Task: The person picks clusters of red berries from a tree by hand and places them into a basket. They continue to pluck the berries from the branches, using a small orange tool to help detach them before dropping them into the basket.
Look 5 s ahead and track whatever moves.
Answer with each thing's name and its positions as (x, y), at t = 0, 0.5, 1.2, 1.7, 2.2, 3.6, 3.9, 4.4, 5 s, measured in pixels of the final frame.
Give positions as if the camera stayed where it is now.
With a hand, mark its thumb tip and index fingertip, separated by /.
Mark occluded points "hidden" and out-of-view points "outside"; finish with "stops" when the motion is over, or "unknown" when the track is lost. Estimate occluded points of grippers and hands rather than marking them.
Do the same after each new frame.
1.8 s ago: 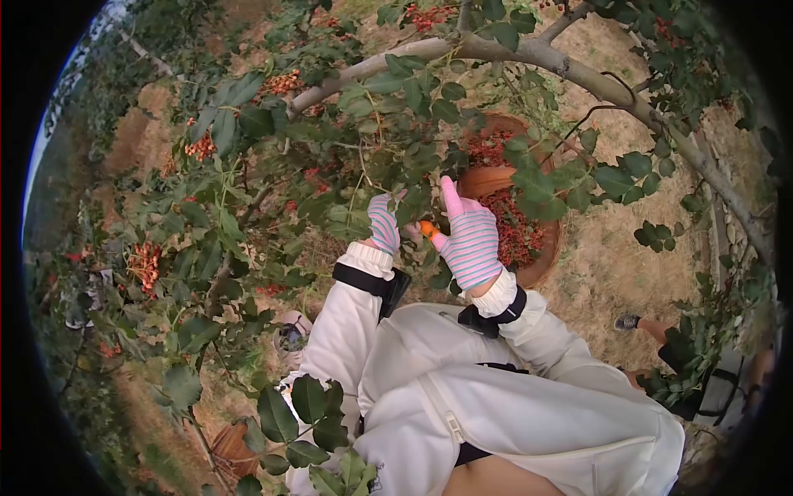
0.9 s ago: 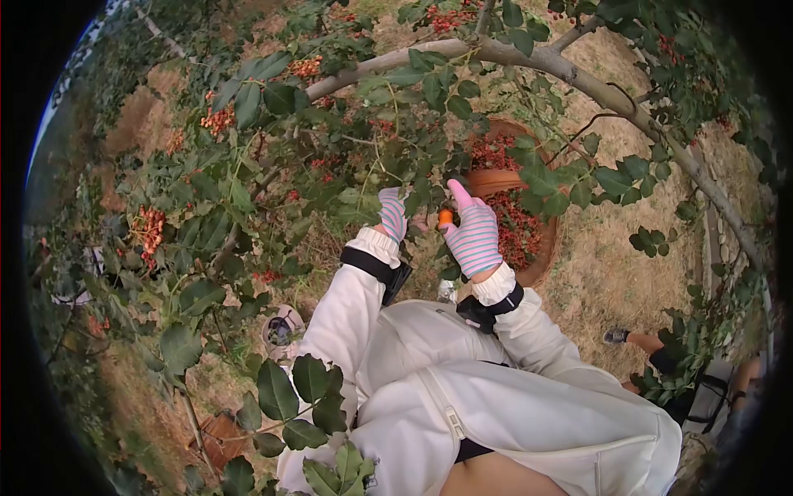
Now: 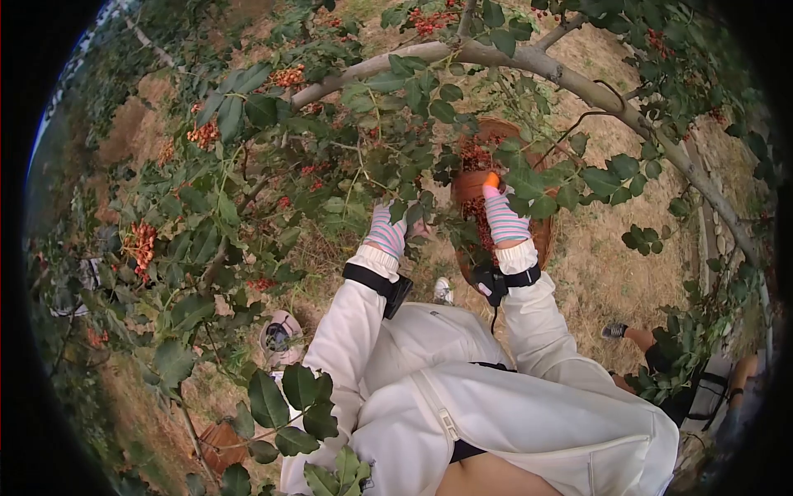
left hand: (403, 199)/(416, 201) (374, 205)/(401, 201) (371, 211)/(386, 206) (383, 214)/(394, 207) (384, 217)/(382, 222) (382, 220)/(389, 223) (383, 221)/(390, 226) (383, 224)/(391, 223) (382, 217)/(386, 209)
right hand: (479, 195)/(488, 177) (445, 236)/(432, 219) (504, 231)/(505, 207) (428, 245)/(428, 204) (421, 218)/(417, 209) (408, 240)/(400, 224) (407, 232)/(400, 217) (451, 205)/(445, 180) (443, 227)/(425, 211)

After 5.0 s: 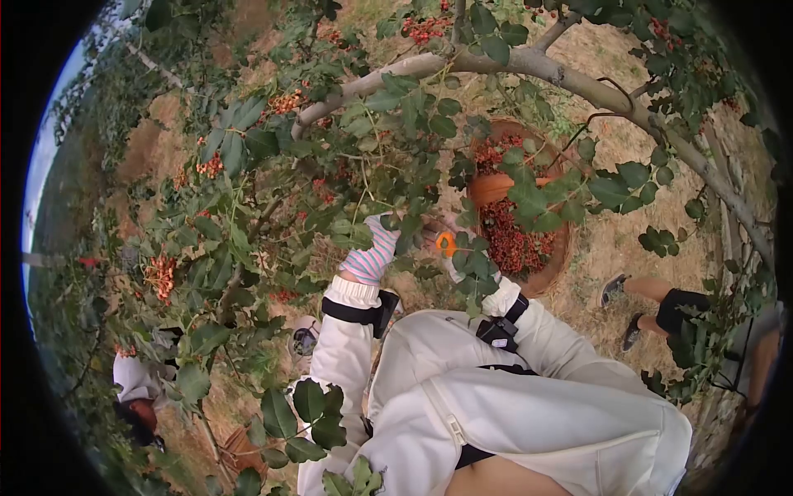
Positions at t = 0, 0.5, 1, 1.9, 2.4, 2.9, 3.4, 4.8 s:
left hand: (396, 228)/(400, 220) (410, 248)/(422, 231) (421, 236)/(424, 232) (356, 248)/(365, 247) (492, 271)/(486, 264) (444, 282)/(443, 272) (353, 308)/(355, 304) (332, 313)/(335, 307)
right hand: (456, 236)/(438, 221) (457, 243)/(446, 237) (457, 258)/(452, 253) (392, 225)/(385, 217) (474, 174)/(468, 149) (459, 190)/(444, 182) (357, 196)/(351, 189) (347, 203)/(350, 201)

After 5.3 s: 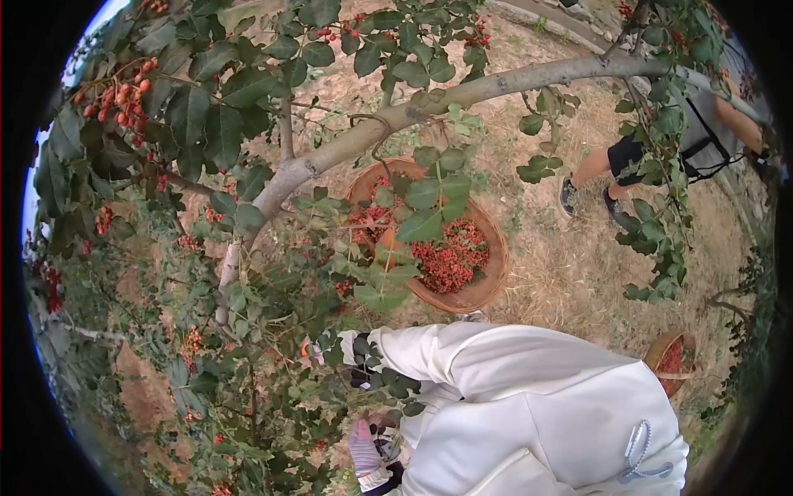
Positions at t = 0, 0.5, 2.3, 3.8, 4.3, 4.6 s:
left hand: (362, 420)/(372, 414) (316, 387)/(315, 383) (279, 352)/(277, 353) (316, 356)/(322, 350) (280, 356)/(281, 351) (279, 362)/(282, 357)
right hand: (326, 348)/(332, 347) (448, 240)/(433, 252) (443, 276)/(428, 278) (480, 242)/(473, 244) (344, 334)/(336, 329) (326, 347)/(325, 340)

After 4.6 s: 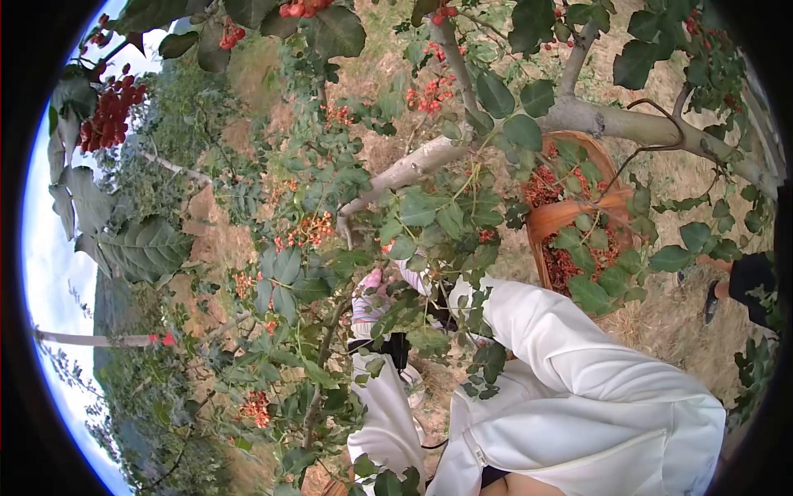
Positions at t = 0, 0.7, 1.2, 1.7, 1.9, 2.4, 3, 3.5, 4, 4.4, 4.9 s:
left hand: (378, 275)/(382, 271) (425, 256)/(432, 254) (490, 252)/(496, 250) (436, 316)/(445, 316) (478, 326)/(494, 327) (531, 303)/(534, 279) (562, 321)/(575, 315) (464, 408)/(476, 397) (466, 423)/(468, 409) (452, 418)/(462, 399) (449, 418)/(461, 401)
right hand: (431, 282)/(431, 274) (408, 278)/(410, 272) (548, 260)/(553, 250) (597, 305)/(590, 296) (600, 329)/(591, 323) (615, 306)/(600, 301) (571, 277)/(557, 265) (522, 211)/(529, 168) (527, 199)/(523, 159) (536, 198)/(527, 166) (537, 198)/(522, 174)

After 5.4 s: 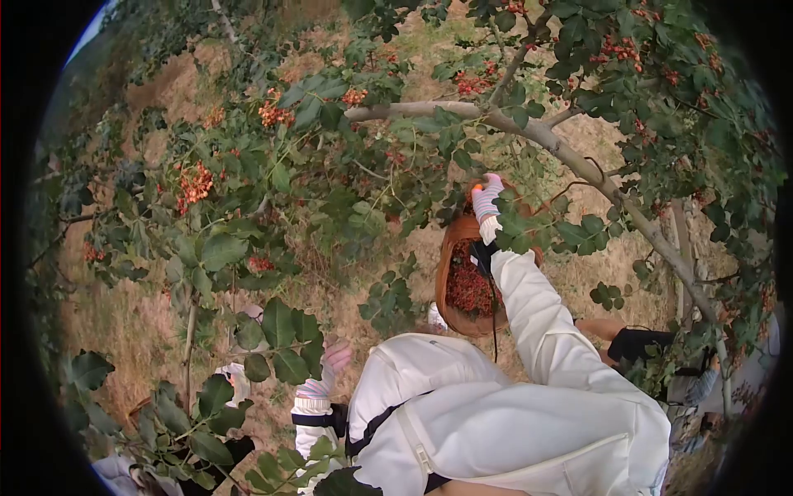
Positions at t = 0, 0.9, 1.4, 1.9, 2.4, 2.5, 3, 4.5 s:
left hand: (321, 344)/(331, 340) (302, 362)/(312, 354) (296, 344)/(314, 340) (298, 354)/(315, 348) (305, 350)/(320, 345) (308, 348)/(321, 343) (313, 349)/(326, 344) (319, 352)/(331, 346)
right hand: (476, 188)/(485, 177) (480, 190)/(493, 173) (467, 202)/(484, 180) (469, 200)/(476, 175) (480, 202)/(486, 185) (480, 206)/(486, 191) (463, 199)/(484, 181) (481, 258)/(483, 238)

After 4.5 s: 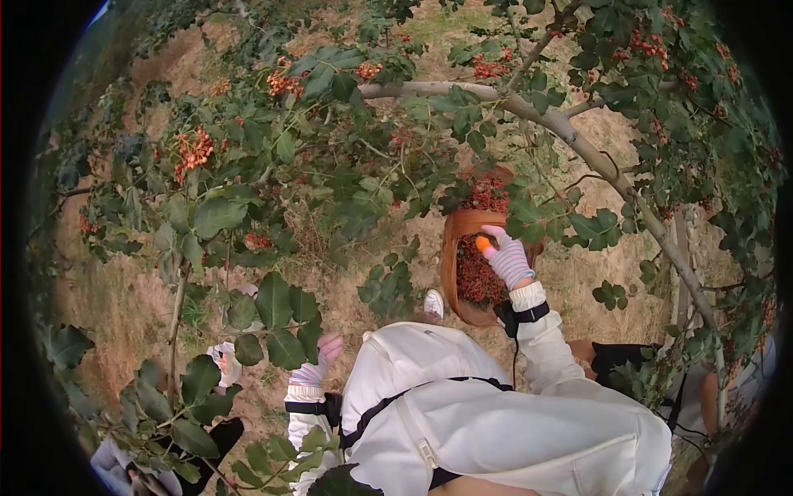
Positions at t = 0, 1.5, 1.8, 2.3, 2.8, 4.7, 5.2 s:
wicker basket of red berries: (487, 246) (487, 240) (481, 237) (488, 241) (496, 263) stops
left hand: (314, 335)/(326, 329) (313, 335)/(324, 332) (317, 344)/(328, 340) (322, 338)/(335, 335) (327, 314)/(338, 313) (211, 358)/(239, 352) (585, 256)/(571, 186)
right hand: (485, 247)/(488, 227) (530, 188)/(522, 183) (502, 181)/(492, 174) (512, 174)/(512, 164) (542, 282)/(553, 268) (478, 248)/(455, 245) (628, 254)/(604, 214)

